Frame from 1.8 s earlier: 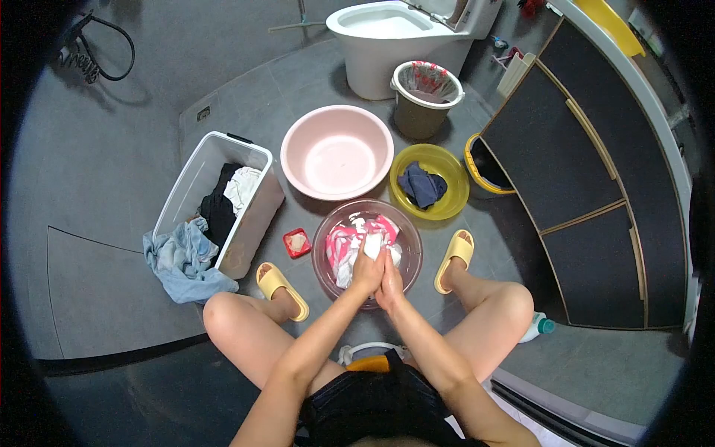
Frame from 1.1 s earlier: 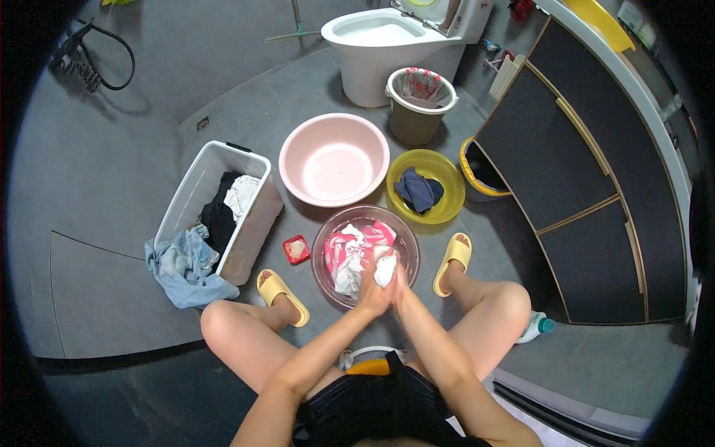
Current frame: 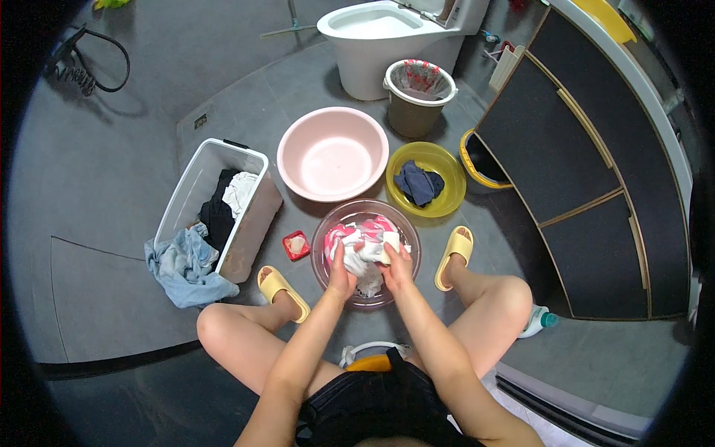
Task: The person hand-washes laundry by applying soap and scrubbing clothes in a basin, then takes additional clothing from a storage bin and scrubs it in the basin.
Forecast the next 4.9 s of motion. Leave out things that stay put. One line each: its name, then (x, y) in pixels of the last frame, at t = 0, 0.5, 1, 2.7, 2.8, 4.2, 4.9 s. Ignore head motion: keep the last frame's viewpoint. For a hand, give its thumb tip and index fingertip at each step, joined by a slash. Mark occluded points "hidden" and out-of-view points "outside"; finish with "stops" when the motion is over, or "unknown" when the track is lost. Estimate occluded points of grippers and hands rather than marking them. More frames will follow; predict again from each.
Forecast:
white garment with black lettering: (365, 263) (368, 245) (363, 261) (366, 260) (364, 262) (352, 264) (366, 250)
cream soap bar: (390, 246) hidden hidden (385, 253) (382, 257) hidden (368, 274)
left hand: (338, 241)/(356, 235) (351, 239)/(357, 228) (386, 265)/(383, 257) (351, 239)/(366, 237) (351, 239)/(363, 238) (380, 252)/(381, 265) (348, 231)/(351, 234)
right hand: (387, 243)/(387, 235) (363, 270)/(367, 242) (391, 239)/(383, 237) (379, 253)/(378, 244) (377, 253)/(375, 247) (390, 249)/(368, 247) (370, 256)/(365, 252)

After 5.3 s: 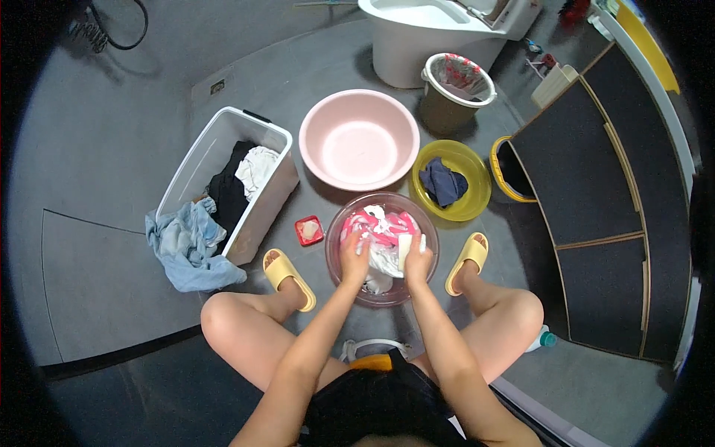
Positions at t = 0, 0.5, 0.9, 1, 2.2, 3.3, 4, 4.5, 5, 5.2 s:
white garment with black lettering: (382, 264) (371, 256) (361, 259) (369, 259) (398, 265) (391, 261) (389, 252) (393, 274) (392, 278) (385, 257)
cream soap bar: (406, 249) (349, 242) (304, 232) (314, 230) (309, 235) stops
left hand: (367, 240)/(362, 232) (345, 233)/(349, 229) (300, 231)/(311, 231) (307, 230)/(311, 230) (404, 199)/(405, 184) (401, 199)/(397, 207) (367, 189)/(366, 195) (415, 223)/(405, 232) (410, 222)/(401, 233) (374, 191)/(374, 212)
right hand: (414, 232)/(405, 246) (383, 241)/(379, 245) (376, 243)/(375, 244) (383, 244)/(382, 244) (420, 213)/(417, 218) (413, 217)/(404, 218) (434, 209)/(428, 212) (411, 215)/(401, 224) (405, 219)/(393, 226) (412, 213)/(397, 221)

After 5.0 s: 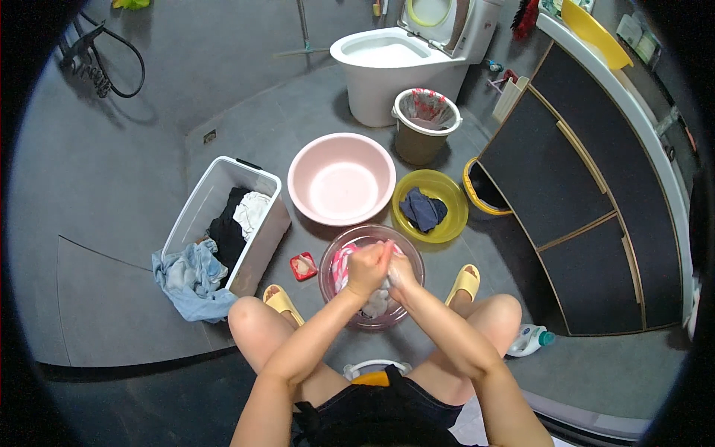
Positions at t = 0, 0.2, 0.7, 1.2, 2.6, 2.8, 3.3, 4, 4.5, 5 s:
white garment with black lettering: (375, 295) (367, 277) (372, 284) (372, 275) (370, 280) (373, 284) (372, 290) (375, 298) (378, 297) (373, 291)
left hand: (385, 244)/(379, 255) (352, 221)/(354, 239) (379, 254)/(374, 251) (351, 237)/(353, 240) (375, 249)/(373, 248) (373, 246)/(370, 252) (376, 240)/(372, 253) (385, 243)/(377, 256) (392, 254)/(387, 262) (381, 243)/(375, 256)
right hand: (382, 243)/(372, 250) (387, 236)/(375, 245) (384, 245)/(379, 250) (391, 244)/(392, 247) (385, 237)/(381, 243) (381, 240)/(375, 250) (377, 247)/(369, 255) (379, 250)/(369, 256) (380, 247)/(373, 253) (372, 254)/(367, 258)

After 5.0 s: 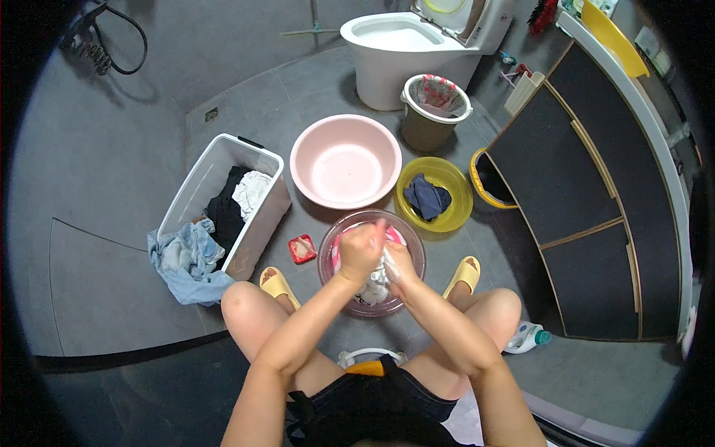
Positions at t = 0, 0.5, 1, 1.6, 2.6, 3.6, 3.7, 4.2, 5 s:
white garment with black lettering: (378, 279) (371, 268) (377, 279) (363, 256) (372, 272) (358, 272) (373, 283) (376, 269) (359, 279)
left hand: (389, 230)/(382, 243) (364, 211)/(368, 233) (383, 225)/(374, 238) (347, 206)/(352, 205) (371, 220)/(368, 235) (404, 248)/(395, 258) (388, 238)/(383, 247) (378, 240)/(374, 249) (394, 244)/(390, 250)
right hand: (378, 240)/(372, 244) (384, 230)/(373, 236) (380, 241)/(370, 246) (376, 246)/(370, 248) (384, 236)/(368, 242) (389, 242)/(380, 245) (381, 241)/(373, 248) (396, 221)/(381, 232) (383, 242)/(371, 243)

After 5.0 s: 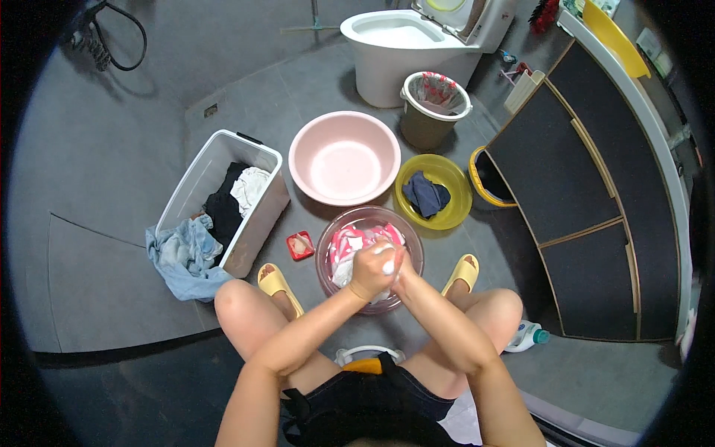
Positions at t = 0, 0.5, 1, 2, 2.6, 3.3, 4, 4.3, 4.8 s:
white garment with black lettering: (355, 276) (373, 262) (369, 272) (351, 272) (372, 269) (369, 268) (376, 283) (375, 276) (372, 272)
left hand: (391, 240)/(386, 247) (361, 212)/(356, 222) (367, 222)/(368, 223) (404, 255)/(391, 258) (367, 222)/(358, 231) (350, 230)/(352, 232) (390, 245)/(386, 245) (385, 230)/(380, 238) (381, 236)/(379, 244)
right hand: (380, 239)/(367, 239) (395, 221)/(386, 228) (410, 210)/(401, 225) (385, 234)/(378, 240) (393, 226)/(384, 235) (400, 239)/(399, 235) (387, 237)/(379, 239) (387, 237)/(377, 239) (393, 226)/(383, 232)

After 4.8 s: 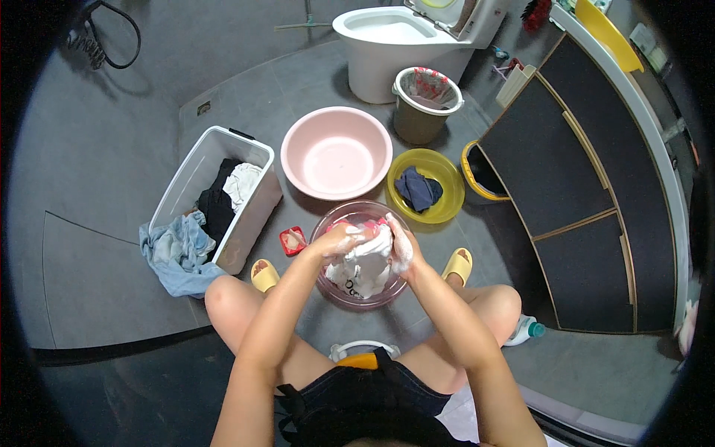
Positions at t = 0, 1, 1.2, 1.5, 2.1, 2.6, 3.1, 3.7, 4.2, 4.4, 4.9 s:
left hand: (374, 229)/(372, 237) (349, 214)/(343, 216) (358, 213)/(352, 215) (383, 236)/(379, 234) (371, 213)/(362, 225) (374, 226)/(371, 221) (381, 230)/(376, 238) (373, 214)/(366, 224) (348, 203)/(351, 204) (373, 225)/(365, 220) (374, 220)/(370, 232)
right hand: (385, 219)/(376, 225) (395, 229)/(388, 230) (383, 223)/(375, 224) (380, 233)/(368, 233) (379, 228)/(367, 234) (387, 222)/(381, 230) (376, 230)/(366, 232) (380, 227)/(369, 232) (377, 236)/(371, 236) (390, 223)/(382, 223) (378, 231)/(369, 235)

